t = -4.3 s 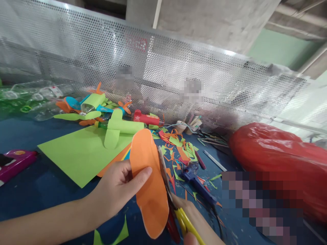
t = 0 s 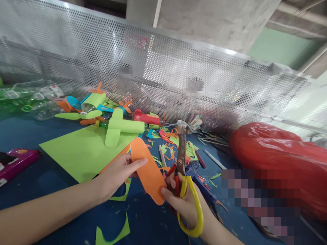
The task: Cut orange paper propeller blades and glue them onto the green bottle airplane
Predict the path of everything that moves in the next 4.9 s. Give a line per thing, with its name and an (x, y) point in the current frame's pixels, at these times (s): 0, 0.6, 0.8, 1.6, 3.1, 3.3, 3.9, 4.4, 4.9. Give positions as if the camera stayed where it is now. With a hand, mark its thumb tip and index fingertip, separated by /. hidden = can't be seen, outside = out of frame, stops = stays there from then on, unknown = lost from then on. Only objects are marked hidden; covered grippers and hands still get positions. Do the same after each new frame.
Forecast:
orange paper propeller blade: (149, 171) (144, 189) (142, 188) (146, 152) (143, 149) stops
scissors with yellow and red handles: (182, 178) (190, 173) (189, 173) hidden (174, 196) stops
left hand: (152, 158)/(154, 163) (145, 158)/(146, 167) (148, 183)/(147, 185) (148, 152)/(150, 145) (147, 149)/(148, 141) stops
right hand: (160, 187)/(174, 189) (170, 173)/(176, 174) (170, 170)/(174, 173) unknown

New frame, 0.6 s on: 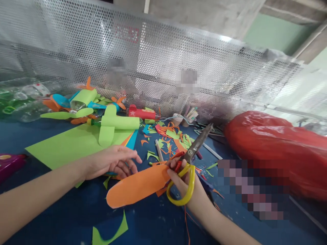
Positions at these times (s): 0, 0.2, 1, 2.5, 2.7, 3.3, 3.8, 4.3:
orange paper propeller blade: (140, 185) (137, 184) (140, 148) (136, 145) stops
scissors with yellow and red handles: (186, 165) (186, 166) hidden (169, 191) stops
left hand: (139, 154)/(142, 163) (143, 180)/(143, 181) (142, 148)/(144, 140) (140, 145)/(141, 137) stops

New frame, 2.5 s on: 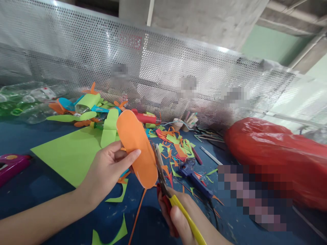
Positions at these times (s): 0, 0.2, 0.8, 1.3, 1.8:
right hand: (171, 206)/(163, 213) (171, 205)/(163, 211) (170, 207)/(160, 212) (170, 207)/(165, 215) (169, 204)/(170, 217)

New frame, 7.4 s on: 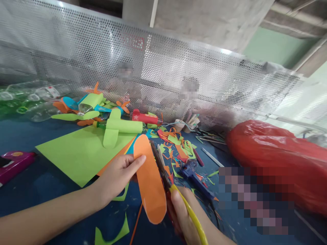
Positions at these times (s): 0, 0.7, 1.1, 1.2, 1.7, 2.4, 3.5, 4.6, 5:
orange paper propeller blade: (150, 178) (139, 164) (145, 176) (147, 183) (156, 180) (156, 167) (143, 188) (150, 202) (150, 202)
scissors with yellow and red handles: (171, 187) (166, 183) (165, 186) (165, 186) (165, 186) (165, 186) (167, 186) (173, 170) (173, 170)
white marker pen: hidden (161, 155) (161, 155) (161, 155) (161, 155) (161, 155) (161, 155) (168, 154) (163, 180)
left hand: (151, 156)/(150, 172) (142, 149)/(142, 155) (142, 155)/(145, 163) (145, 160)/(147, 168) (152, 177)/(155, 186) (146, 166)/(148, 159) (144, 176)/(146, 177) (145, 182)/(148, 186) (150, 185)/(153, 179)
right hand: (168, 187)/(170, 216) (168, 186)/(170, 184) (161, 192)/(152, 179) (158, 196)/(150, 189) (161, 182)/(165, 189) (180, 167)/(175, 168) (168, 188)/(164, 175) (168, 153)/(159, 150) (158, 168)/(156, 179)

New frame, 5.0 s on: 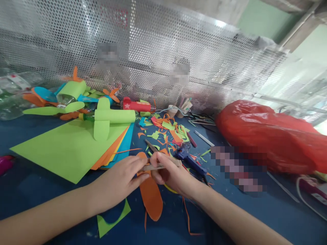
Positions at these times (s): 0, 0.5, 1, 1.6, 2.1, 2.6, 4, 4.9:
white marker pen: (161, 165) (162, 173) (162, 168) (164, 176) (163, 164) (160, 167) (160, 165) (169, 165)
left hand: (149, 171)/(151, 165) (148, 177)/(148, 184) (149, 173)/(151, 178) (149, 181)/(153, 187) (149, 204)/(150, 190) (157, 228)/(153, 197) (152, 221)/(152, 197) (150, 219)/(153, 197)
right hand: (155, 154)/(154, 165) (155, 160)/(158, 176) (155, 160)/(162, 171) (152, 167)/(159, 178) (156, 159)/(157, 160) (156, 159)/(163, 164) (157, 158)/(163, 165) (166, 160)/(174, 164)

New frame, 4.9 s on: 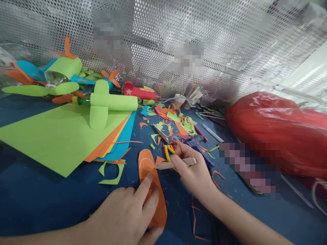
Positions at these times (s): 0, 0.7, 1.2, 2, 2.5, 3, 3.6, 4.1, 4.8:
orange paper propeller blade: (153, 189) (153, 189) (153, 189) (153, 189) (153, 189) (153, 189) (153, 189) (153, 189) (150, 160)
white marker pen: (176, 163) (164, 167) (163, 168) (180, 157) (169, 165) (160, 155) (159, 157) (155, 134) (155, 134)
left hand: (151, 220)/(154, 194) (154, 220)/(155, 194) (154, 220)/(154, 194) (137, 150)/(144, 151) (141, 162)/(152, 153) (142, 155)/(144, 157) (142, 159)/(145, 161) (148, 163)/(139, 147) (142, 147)/(145, 141)
right hand: (173, 156)/(182, 162) (158, 158)/(167, 164) (157, 158)/(165, 165) (181, 145)/(185, 155) (167, 152)/(176, 162) (168, 143)/(170, 155) (168, 143)/(170, 157) (166, 147)/(159, 136) (174, 145)/(180, 151)

